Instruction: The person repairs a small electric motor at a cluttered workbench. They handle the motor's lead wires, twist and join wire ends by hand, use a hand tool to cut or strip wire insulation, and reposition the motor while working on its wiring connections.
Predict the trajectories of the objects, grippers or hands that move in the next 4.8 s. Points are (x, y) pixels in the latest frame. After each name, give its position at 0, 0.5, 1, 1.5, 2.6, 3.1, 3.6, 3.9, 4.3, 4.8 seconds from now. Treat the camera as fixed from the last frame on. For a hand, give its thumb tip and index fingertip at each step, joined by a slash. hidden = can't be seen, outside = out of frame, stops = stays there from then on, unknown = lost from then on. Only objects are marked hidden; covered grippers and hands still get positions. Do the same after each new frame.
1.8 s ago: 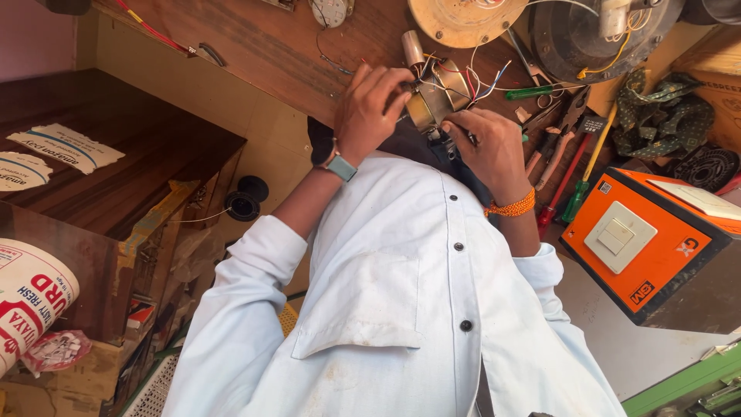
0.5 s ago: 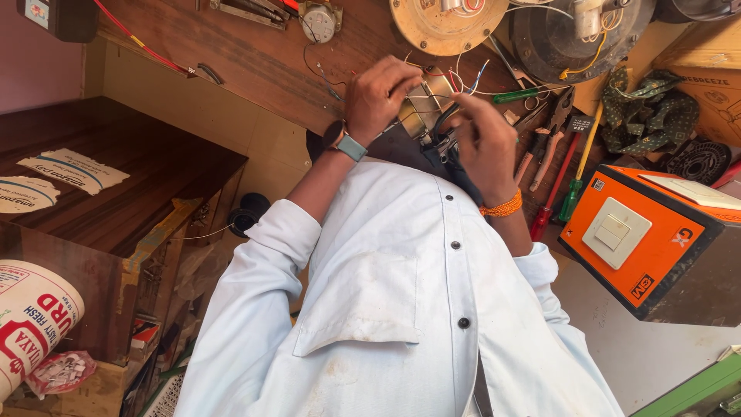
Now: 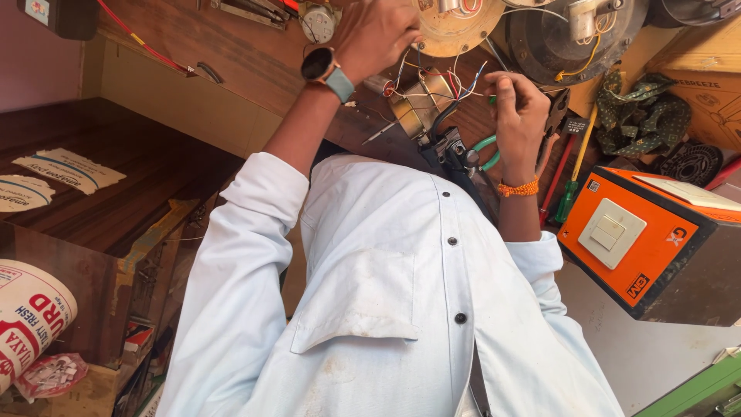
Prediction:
thin white wire: (479, 95) (460, 77) (469, 88) (476, 93) (477, 90) (479, 94) (472, 89) (460, 86) (457, 82) (462, 85)
left hand: (420, 35)/(408, 31) (458, 35)/(447, 30) (462, 87)/(454, 70) (455, 70)/(447, 70) (470, 79)/(470, 70) (454, 86)/(460, 81) (442, 72)/(452, 77) (451, 64)/(450, 54) (442, 55)/(438, 53) (428, 62)/(431, 60)
right hand: (501, 76)/(485, 79) (461, 63)/(462, 61) (463, 64)/(468, 62) (504, 59)/(490, 63) (479, 90)/(510, 51) (472, 48)/(470, 31) (461, 35)/(456, 36) (463, 49)/(465, 46) (463, 59)/(465, 51) (446, 42)/(441, 25)

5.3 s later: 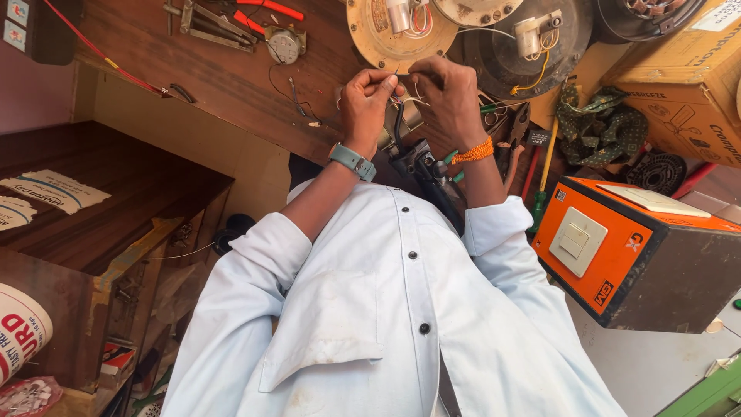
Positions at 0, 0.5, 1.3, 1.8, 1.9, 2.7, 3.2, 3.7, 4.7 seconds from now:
thin white wire: (412, 101) (418, 98) (424, 98) (423, 96) (424, 97) (429, 104) (427, 103) (423, 100) (434, 105)
left hand: (394, 78)/(396, 77) (406, 72)/(408, 71) (416, 75)/(418, 76) (414, 81)/(418, 75) (416, 81)/(418, 74) (415, 68)/(418, 68) (405, 76)/(406, 75) (411, 73)/(412, 71) (423, 81)/(418, 71)
right hand: (412, 74)/(414, 67) (417, 79)/(419, 72) (424, 74)/(420, 85) (426, 77)/(423, 87) (428, 75)/(424, 85) (442, 66)/(443, 67) (419, 53)/(419, 56) (425, 68)/(429, 63) (429, 64)/(427, 76)

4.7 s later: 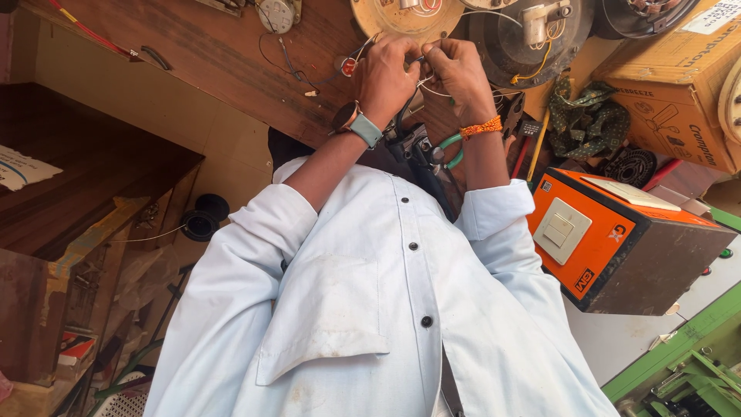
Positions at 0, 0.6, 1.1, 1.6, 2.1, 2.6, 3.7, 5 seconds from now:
thin white wire: (428, 88) (420, 81) (413, 77) (420, 84) (424, 88) (418, 79) (423, 85) (429, 90)
left hand: (419, 62)/(415, 52) (412, 56)/(403, 54) (408, 53)/(404, 50) (408, 56)/(406, 50) (408, 61)/(409, 56) (407, 58)/(407, 52) (405, 57)/(408, 52) (411, 57)/(411, 56)
right hand: (426, 45)/(423, 57) (425, 49)/(417, 54) (418, 53)/(414, 56) (421, 64)/(424, 52) (418, 64)/(422, 51) (418, 59)/(422, 57) (426, 42)/(426, 45) (424, 41)/(423, 54)

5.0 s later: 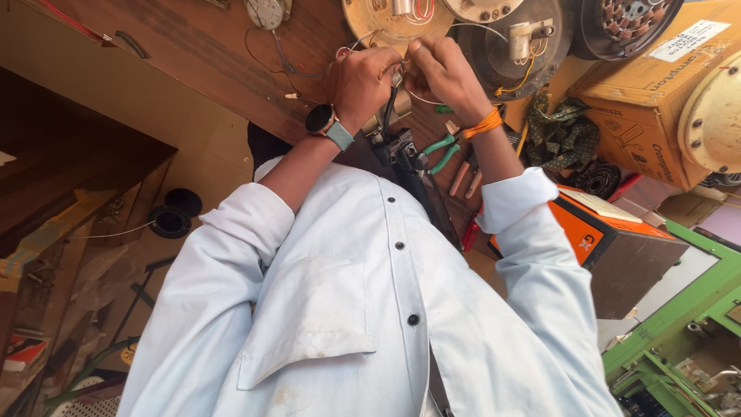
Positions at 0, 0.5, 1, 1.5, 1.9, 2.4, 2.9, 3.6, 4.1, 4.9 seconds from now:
left hand: (398, 62)/(398, 61) (397, 62)/(397, 57) (397, 61)/(401, 57) (400, 59)/(401, 58) (398, 62)/(397, 57) (397, 63)/(396, 56) (400, 63)/(398, 60) (345, 54)/(345, 59) (362, 71)/(365, 51) (377, 66)/(376, 56)
right hand: (411, 47)/(410, 59) (408, 66)/(411, 52) (425, 57)/(416, 47) (413, 41)/(413, 49) (406, 63)/(414, 50) (403, 62)/(409, 51) (418, 60)/(414, 56) (422, 60)/(427, 55) (457, 104)/(442, 104) (450, 78)/(434, 82)

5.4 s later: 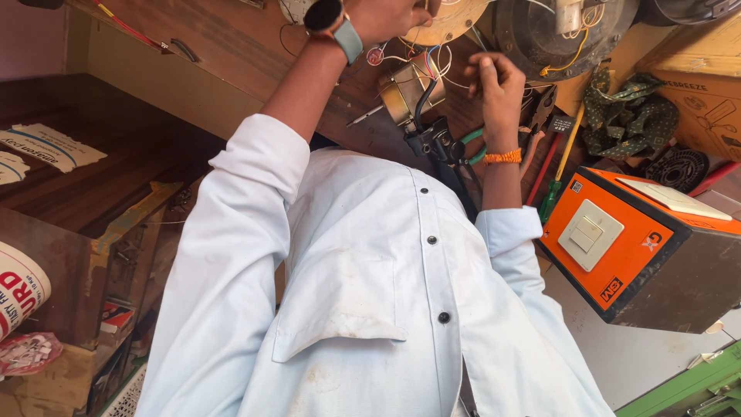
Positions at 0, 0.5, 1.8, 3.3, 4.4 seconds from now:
pliers with worn pink handles: (536, 127) (536, 127) (536, 127) (536, 127) (497, 124)
thin white wire: (452, 81) (444, 68) (447, 71) (491, 94) (491, 94)
left hand: (442, 15)/(441, 8) outside/(428, 0) (376, 16)/(371, 18) (396, 75)/(405, 69) (444, 77)/(446, 71)
right hand: (483, 56)/(470, 60) (434, 25)/(435, 24) (451, 66)/(443, 71) (547, 137)/(550, 134) (478, 162)/(476, 129)

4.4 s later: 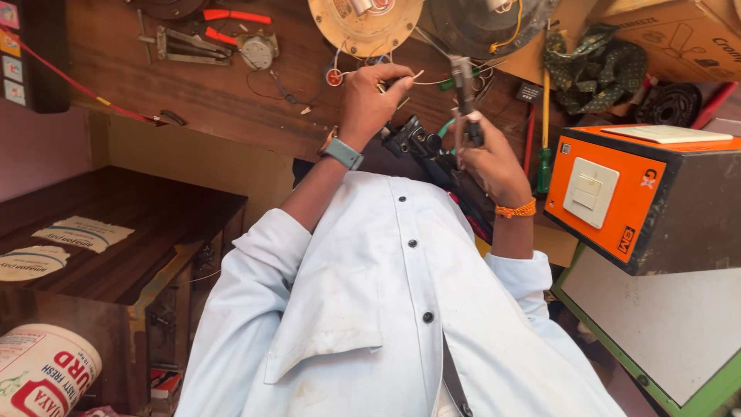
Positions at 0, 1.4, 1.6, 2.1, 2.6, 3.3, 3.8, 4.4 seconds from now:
pliers with worn pink handles: (467, 107) (430, 97) (431, 98) (425, 97) (431, 82) (548, 103) (521, 100) (521, 100)
thin white wire: (433, 82) (433, 82) (433, 82) (433, 82) (433, 82) (433, 82) (433, 82) (400, 74)
left hand: (409, 79)/(409, 73) (410, 73)/(409, 66) (409, 75)/(409, 68) (409, 75)/(409, 71) (421, 70)/(420, 58) (380, 79)/(383, 73) (356, 102)/(365, 98) (366, 76)/(374, 71)
right hand: (464, 149)/(454, 119) (432, 138)/(434, 89) (438, 140)/(434, 89) (427, 140)/(432, 86) (430, 137)/(443, 73) (522, 118)/(582, 84) (456, 78)/(453, 65) (407, 58)/(411, 55)

